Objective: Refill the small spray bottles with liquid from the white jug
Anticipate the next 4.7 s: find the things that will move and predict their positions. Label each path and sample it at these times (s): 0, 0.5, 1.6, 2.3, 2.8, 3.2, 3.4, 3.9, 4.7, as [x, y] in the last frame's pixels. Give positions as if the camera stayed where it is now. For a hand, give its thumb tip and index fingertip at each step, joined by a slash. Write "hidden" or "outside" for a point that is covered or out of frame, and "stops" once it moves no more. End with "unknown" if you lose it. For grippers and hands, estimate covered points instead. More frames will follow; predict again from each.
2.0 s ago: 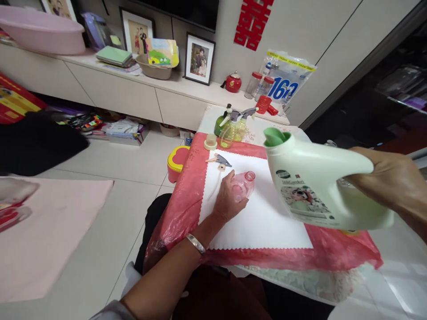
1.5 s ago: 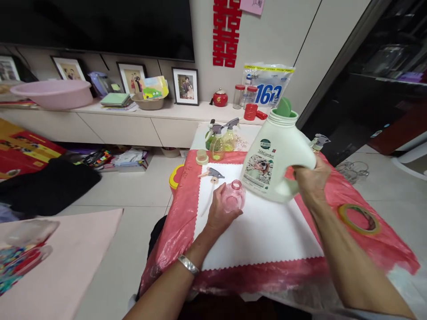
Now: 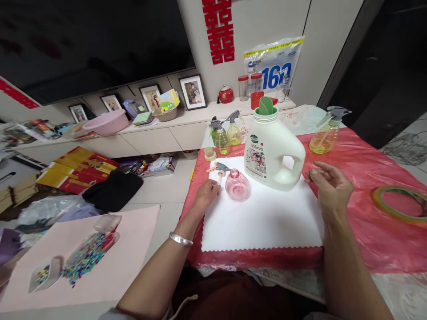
pink translucent bottle: [238, 187] [238, 187] [239, 187] [249, 193] [249, 194] [250, 193] [251, 193] [249, 192] [247, 191]
grey spray head with pink trigger: [221, 168] [208, 157] [355, 172] [313, 178] [268, 176] [265, 177] [269, 176] [265, 178] [257, 177]
left hand: [219, 185]/[218, 187] [208, 186]/[209, 189] [239, 180]/[235, 168] [255, 190]/[256, 180] [257, 187]/[257, 176] [255, 187]/[254, 176] [256, 187]/[254, 175] [258, 187]/[256, 178] [254, 184]/[250, 177]
right hand: [312, 171]/[315, 164] [305, 176]/[303, 170] [339, 178]/[340, 187] [305, 187]/[299, 189] [271, 183]/[270, 191] [269, 183]/[270, 194] [272, 182]/[273, 194] [268, 184]/[272, 197] [260, 183]/[266, 195]

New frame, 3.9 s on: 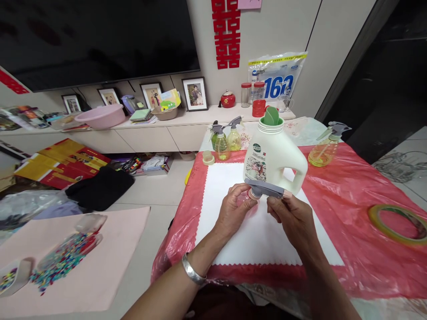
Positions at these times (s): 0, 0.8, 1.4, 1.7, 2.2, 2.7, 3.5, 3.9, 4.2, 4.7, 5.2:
grey spray head with pink trigger: [264, 188] [256, 188] [249, 184] [248, 184] [248, 184] [246, 184] [242, 185] [239, 184] [240, 180] stops
left hand: [257, 198]/[256, 188] [255, 196]/[250, 187] [246, 190]/[243, 187] [246, 191]/[244, 187] [245, 189]/[241, 186] [240, 188]/[241, 184] [241, 190]/[239, 186] [240, 188]/[242, 185] [237, 188]/[240, 183] [237, 189]/[239, 189] [238, 190]/[241, 185]
right hand: [269, 196]/[272, 210] [261, 195]/[265, 208] [263, 190]/[255, 192] [251, 193]/[248, 192] [249, 190]/[248, 186] [246, 192]/[244, 184] [241, 194]/[245, 188] [245, 192]/[242, 188] [241, 193]/[245, 191] [244, 193]/[246, 197] [243, 193]/[243, 185]

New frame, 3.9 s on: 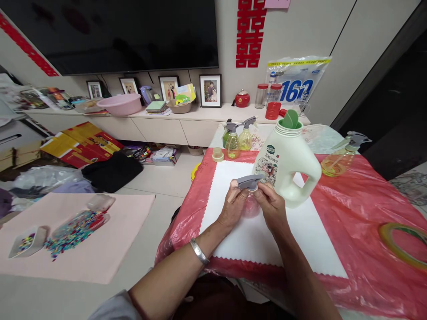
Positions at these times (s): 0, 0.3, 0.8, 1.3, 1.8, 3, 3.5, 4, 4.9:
grey spray head with pink trigger: [248, 183] [250, 180] [249, 179] [249, 179] [250, 179] [249, 179] [252, 181] [254, 180] [257, 179]
left hand: [250, 186]/[250, 185] [247, 186]/[249, 182] [247, 187]/[248, 187] [248, 188]/[250, 184] [251, 190]/[255, 185] [249, 191]/[252, 187] [250, 193]/[253, 187] stops
right hand: [254, 191]/[251, 187] [249, 192]/[253, 190] [253, 191]/[254, 196] [252, 192]/[252, 184] [252, 192]/[253, 184] [255, 192]/[252, 188] [247, 189]/[252, 181] [251, 189]/[255, 184] [247, 189]/[257, 180]

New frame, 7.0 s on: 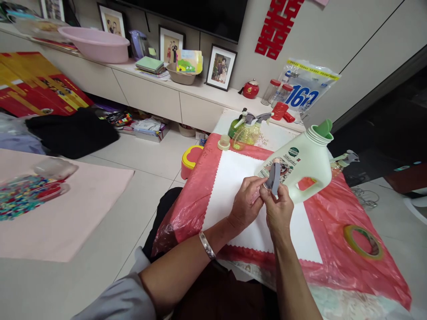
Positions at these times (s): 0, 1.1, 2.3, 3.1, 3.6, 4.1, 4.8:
pink translucent bottle: [260, 196] [259, 197] [260, 196] [253, 199] [261, 209] [291, 227] [343, 200]
grey spray head with pink trigger: [274, 178] [272, 179] [273, 177] [271, 183] [288, 186] [346, 232] [380, 194]
left hand: [265, 194]/[268, 179] [265, 194]/[267, 179] [264, 195]/[267, 179] [250, 205]/[247, 184] [264, 227]/[253, 193] [272, 236]/[272, 208] [233, 212]/[236, 204]
right hand: [262, 189]/[266, 184] [261, 190]/[264, 181] [262, 188]/[262, 183] [247, 201]/[260, 185] [261, 222]/[273, 194] [277, 231]/[301, 215] [346, 194]/[350, 192]

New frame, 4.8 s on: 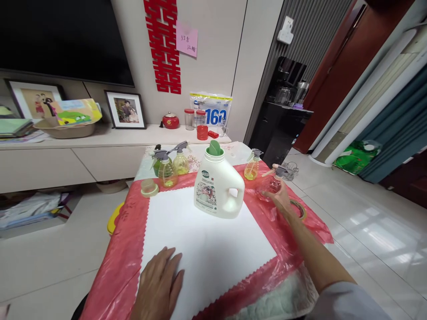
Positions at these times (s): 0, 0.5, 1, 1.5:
pink translucent bottle: [268, 187] [265, 185] [263, 180] [264, 181]
grey spray head with pink trigger: [281, 172] [273, 169] [270, 164] [271, 165]
right hand: [267, 181]/[270, 177] [267, 177]/[269, 175] [264, 176]/[266, 174] [266, 209]/[267, 202]

